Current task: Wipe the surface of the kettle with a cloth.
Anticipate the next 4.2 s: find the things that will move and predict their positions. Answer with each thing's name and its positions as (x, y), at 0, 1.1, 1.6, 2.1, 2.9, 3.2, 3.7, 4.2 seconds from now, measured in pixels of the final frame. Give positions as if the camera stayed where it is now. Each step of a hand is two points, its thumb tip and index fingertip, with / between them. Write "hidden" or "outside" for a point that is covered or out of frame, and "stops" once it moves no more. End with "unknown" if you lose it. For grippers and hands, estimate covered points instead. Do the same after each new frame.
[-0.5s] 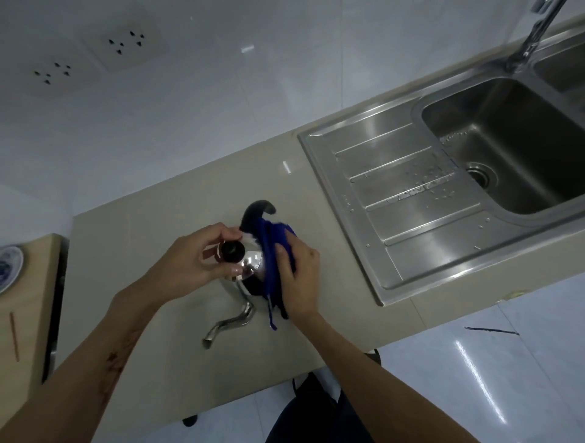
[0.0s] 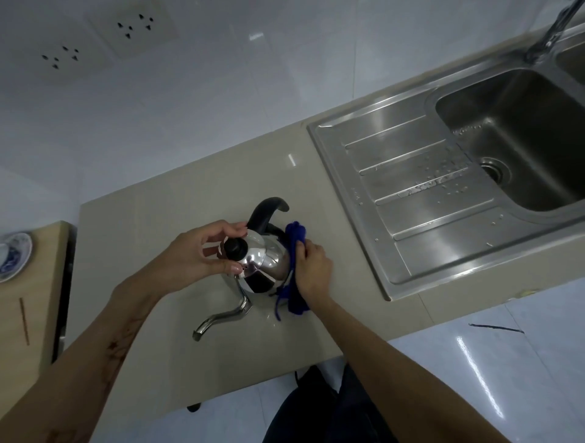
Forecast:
stainless steel gooseneck kettle: (257, 263) (254, 265) (262, 278) (259, 279) (260, 258) (260, 256) (262, 260) (255, 254)
blue cloth: (293, 268) (284, 252) (290, 232) (284, 248) (300, 268) (299, 270) (337, 283) (303, 277)
left hand: (241, 272)/(246, 239) (254, 277)/(247, 229) (242, 285)/(245, 236) (242, 285)/(246, 237) (250, 266)/(254, 216) (250, 263)/(256, 216) (249, 259)/(223, 237) (277, 267)/(289, 261)
right hand: (300, 240)/(293, 253) (292, 237)/(289, 224) (281, 223)/(280, 211) (273, 225)/(265, 223) (291, 266)/(289, 236) (292, 288)/(299, 247) (336, 285)/(326, 262) (295, 265)/(287, 254)

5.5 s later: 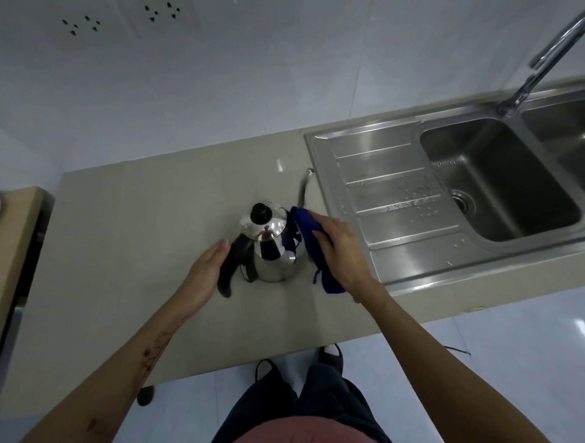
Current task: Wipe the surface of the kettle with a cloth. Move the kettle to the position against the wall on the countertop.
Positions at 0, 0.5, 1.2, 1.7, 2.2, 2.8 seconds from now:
stainless steel gooseneck kettle: (270, 243) (276, 245) (275, 245) (277, 245) (263, 217) (249, 142)
blue cloth: (316, 248) (367, 250) (375, 247) (368, 247) stops
left hand: (228, 239)/(244, 260) (225, 235)/(230, 263) (223, 237)/(231, 263) (235, 246)/(233, 250) (226, 218)/(221, 208) (217, 129)/(214, 122)
right hand: (320, 230)/(312, 212) (351, 251)/(353, 236) (351, 250)/(361, 228) (320, 222)/(321, 212) (287, 200)/(286, 202) (265, 121)/(265, 131)

